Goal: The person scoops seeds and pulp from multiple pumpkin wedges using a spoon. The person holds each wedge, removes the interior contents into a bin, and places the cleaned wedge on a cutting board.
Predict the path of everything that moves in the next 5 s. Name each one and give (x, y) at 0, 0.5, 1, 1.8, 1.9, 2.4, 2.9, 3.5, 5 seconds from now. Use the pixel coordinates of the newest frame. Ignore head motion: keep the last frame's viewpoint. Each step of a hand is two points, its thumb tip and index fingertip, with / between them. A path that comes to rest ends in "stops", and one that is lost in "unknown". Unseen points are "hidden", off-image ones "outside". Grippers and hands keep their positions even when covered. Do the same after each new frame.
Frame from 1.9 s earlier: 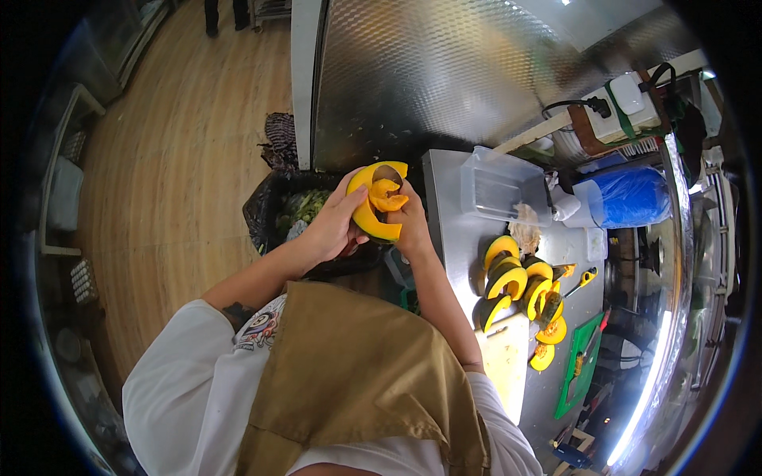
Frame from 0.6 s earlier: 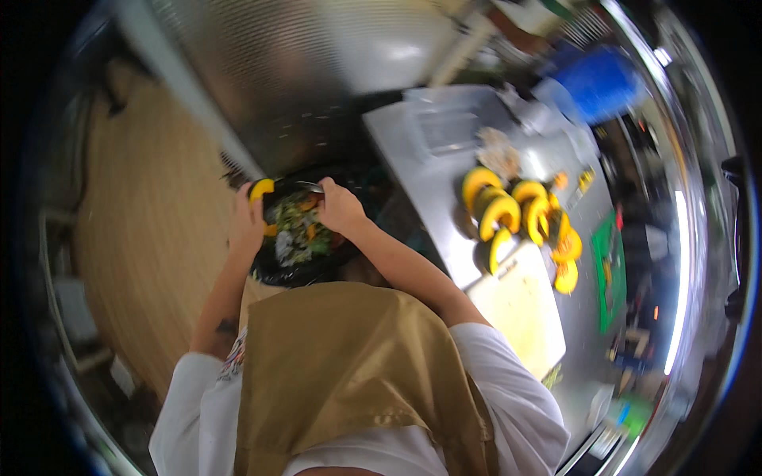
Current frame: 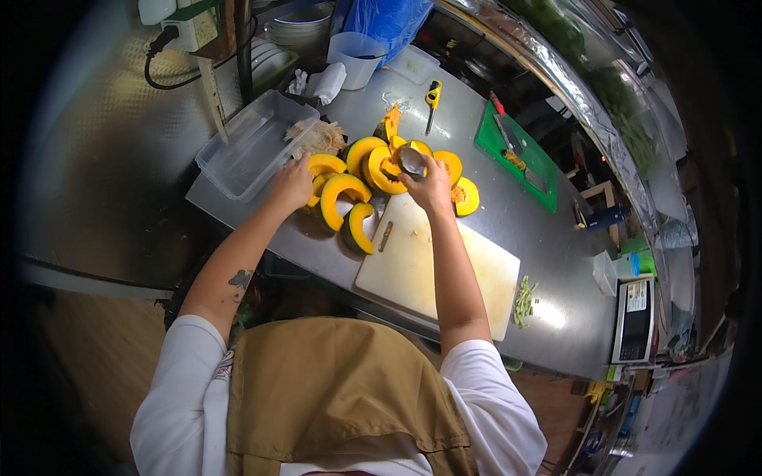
metal spoon: (411, 161) (401, 152) (187, 237) (170, 261) (174, 226) (150, 268) (140, 257) (150, 264) (193, 305)
green-skinned pumpkin wedge: (411, 178) (380, 159) (206, 266) (182, 270) (171, 280) (166, 300) (180, 287) (185, 285) (209, 299)
left hand: (312, 173)/(305, 152) (306, 193)/(314, 183) (172, 281)/(185, 268) (132, 290)/(136, 270) (132, 296)/(137, 279) (129, 305)/(140, 291) (133, 302)/(141, 277) (135, 298)/(143, 276) (173, 294)/(188, 284)
right hand: (404, 176)/(423, 159) (371, 175)/(387, 156) (200, 229)/(196, 220) (171, 257)/(174, 250) (172, 234)/(177, 227) (153, 288)/(152, 282) (146, 252)/(145, 248) (159, 265)/(157, 263) (201, 322)/(206, 327)

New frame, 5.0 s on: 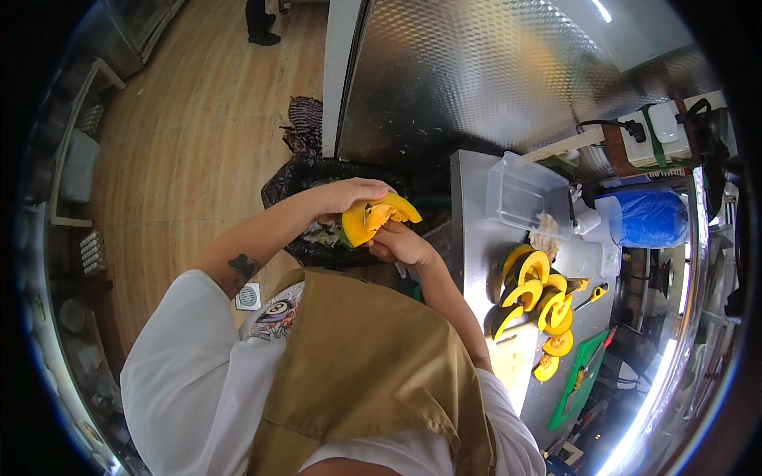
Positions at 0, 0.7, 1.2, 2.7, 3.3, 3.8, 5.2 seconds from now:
metal spoon: (379, 212) (416, 196) (441, 186) hidden hidden hidden (414, 170)
green-skinned pumpkin wedge: (374, 214) (310, 178) (404, 166) (537, 282) stops
crescent pumpkin wedge: (562, 309) (562, 309) (562, 309) (268, 196) (270, 182) (280, 185) (378, 192)
left hand: (387, 191)/(396, 198) (311, 167)/(326, 170) (410, 158)/(408, 136) (255, 174)/(281, 182) (257, 162)/(272, 173) (269, 164)/(283, 176) (356, 178)/(391, 189)
right hand: (367, 229)/(362, 235) (361, 191)/(363, 191) (439, 216)/(457, 194) (419, 400)/(422, 401) (408, 375)/(411, 377) (410, 375)/(412, 378) (429, 177)/(431, 167)

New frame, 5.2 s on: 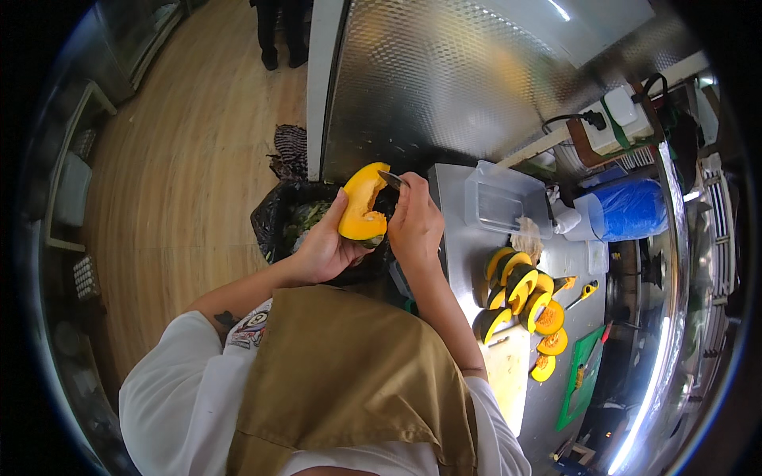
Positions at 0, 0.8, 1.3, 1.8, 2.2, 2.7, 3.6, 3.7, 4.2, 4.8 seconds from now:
metal spoon: (391, 180) (388, 183) (377, 190) (369, 213) (363, 229) (445, 257) (547, 309) (491, 285) (423, 191) (407, 178)
crescent pumpkin wedge: (360, 203) (372, 204) (365, 207) (358, 219) (328, 204) (408, 219) (494, 259) stops
thick curved pumpkin wedge: (535, 309) (535, 309) (535, 309) (535, 309) (535, 309) (535, 309) (557, 295) (509, 258) (388, 211) (387, 204)
left hand: (339, 191)/(371, 200) (356, 181)/(379, 183) (354, 180)/(372, 178) (358, 194)/(372, 195) (326, 188)/(336, 189) (406, 215)/(413, 193) (502, 274)/(507, 263) (492, 242)/(499, 246) (370, 187)/(397, 195) (368, 176)/(392, 181)
right hand: (404, 185)/(406, 176) (392, 189)/(394, 189) (377, 199)/(368, 204) (354, 236)/(347, 242) (347, 235)/(344, 243) (437, 277)/(451, 269) (530, 304)/(545, 301) (487, 291)/(510, 278) (430, 201)/(434, 192) (397, 196)/(413, 188)

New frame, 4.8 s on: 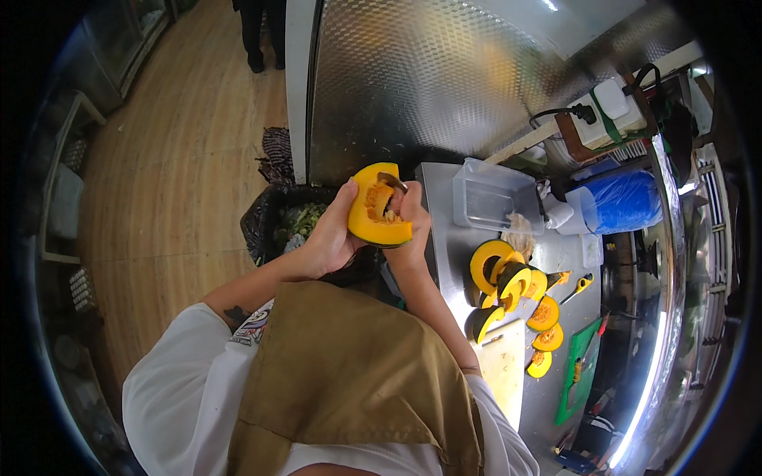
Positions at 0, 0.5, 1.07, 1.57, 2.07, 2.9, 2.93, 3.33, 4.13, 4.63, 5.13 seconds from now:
metal spoon: (391, 181) (384, 185) (364, 198) (364, 190) (358, 204) (401, 154) (401, 160) (401, 176) (374, 189) (368, 193) (357, 218)
thick curved pumpkin wedge: (370, 208) (365, 209) (348, 215) (352, 211) (341, 220) (349, 205) (348, 203) (353, 201) (355, 210) (352, 211) (342, 217)
left hand: (350, 181)/(375, 184) (352, 177)/(370, 183) (341, 176)/(356, 182) (339, 178)/(353, 178) (339, 186)/(351, 190) (333, 197)/(355, 200) (332, 197)/(353, 197) (343, 199)/(353, 183) (344, 196)/(357, 186) (346, 198)/(354, 188) (332, 197)/(348, 198)
right hand: (381, 200)/(397, 190) (380, 200)/(383, 193) (361, 205)/(356, 210) (368, 198)/(370, 203) (354, 217)/(357, 230) (401, 164)/(403, 160) (405, 168)/(407, 164) (405, 181)/(408, 176) (376, 201)/(373, 196) (360, 214)/(363, 196) (343, 231)/(334, 227)

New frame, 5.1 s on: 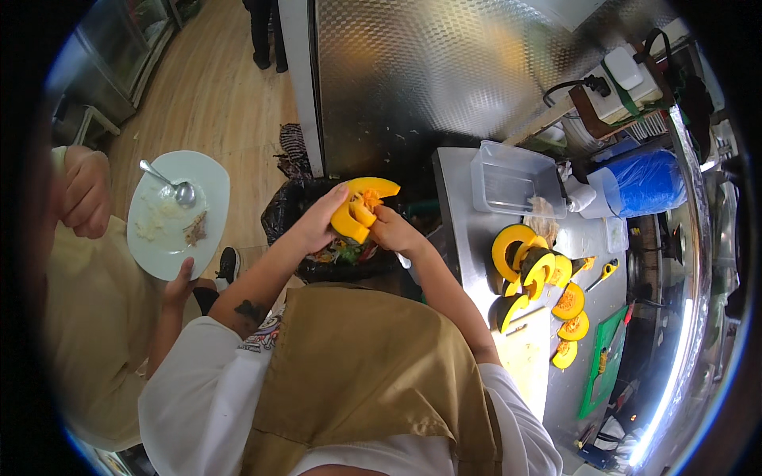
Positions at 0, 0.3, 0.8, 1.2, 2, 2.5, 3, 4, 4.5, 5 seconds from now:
metal spoon: (374, 207) (369, 220) (361, 204) (361, 193) (554, 259) (557, 274) (546, 242) (461, 188) (409, 161) (399, 157)
thick curved pumpkin wedge: (356, 206) (346, 209) (330, 193) (310, 162) (547, 238) (555, 241) stops
large wide pumpkin wedge: (560, 271) (560, 271) (560, 271) (560, 271) (560, 271) (557, 293) (526, 263) (414, 212) (358, 181) (375, 193)
left hand: (346, 186)/(363, 187) (341, 189)/(356, 188) (321, 183)/(325, 176) (315, 165)/(309, 147) (567, 236)/(564, 224) (567, 250)/(574, 241) (487, 219)/(512, 231) (364, 196)/(390, 186) (328, 177)/(349, 169) (347, 184)/(364, 175)
right hand: (359, 220)/(351, 217) (359, 222)/(350, 217) (355, 210)/(367, 217) (372, 213)/(374, 192) (550, 276)/(562, 263) (554, 289)/(564, 278) (526, 260)/(515, 247) (414, 193)/(416, 183) (419, 168)/(419, 159) (399, 171)/(407, 163)

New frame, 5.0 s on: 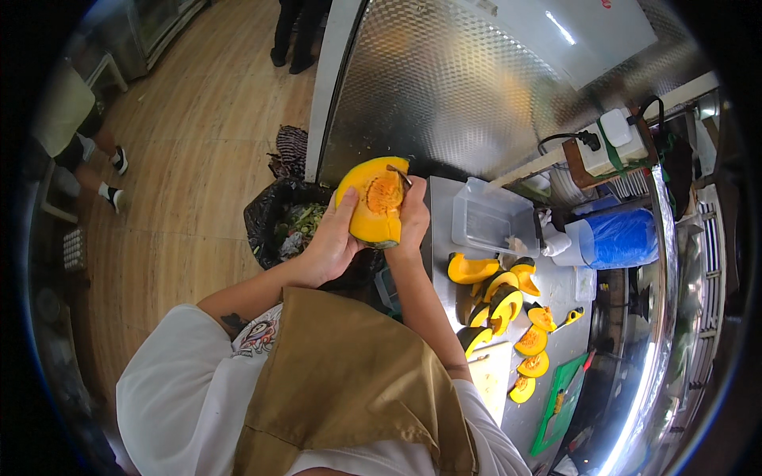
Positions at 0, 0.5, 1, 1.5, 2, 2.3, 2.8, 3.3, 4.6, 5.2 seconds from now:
metal spoon: (399, 175) (388, 183) (379, 182) (384, 180) (365, 187) (393, 205) (411, 171) (419, 183) (413, 188) (384, 187)
large wide pumpkin wedge: (373, 201) (375, 205) (371, 206) (374, 202) (356, 206) (347, 173) (370, 198) (380, 201) (377, 203) (361, 200)
left hand: (347, 189)/(362, 185) (352, 185)/(366, 182) (351, 183)/(370, 182) (357, 179)/(373, 177) (350, 177)/(364, 180) (338, 181)/(338, 156) (347, 185)/(374, 187) (358, 189)/(373, 176) (359, 190)/(375, 181) (355, 184)/(365, 171)
right hand: (396, 187)/(404, 182) (391, 198)/(394, 189) (371, 207)/(374, 190) (366, 210)/(376, 192) (364, 207)/(361, 186) (390, 207)/(379, 207) (417, 180)/(421, 174) (417, 189)/(417, 188) (416, 188)/(407, 193) (367, 209)/(382, 191)

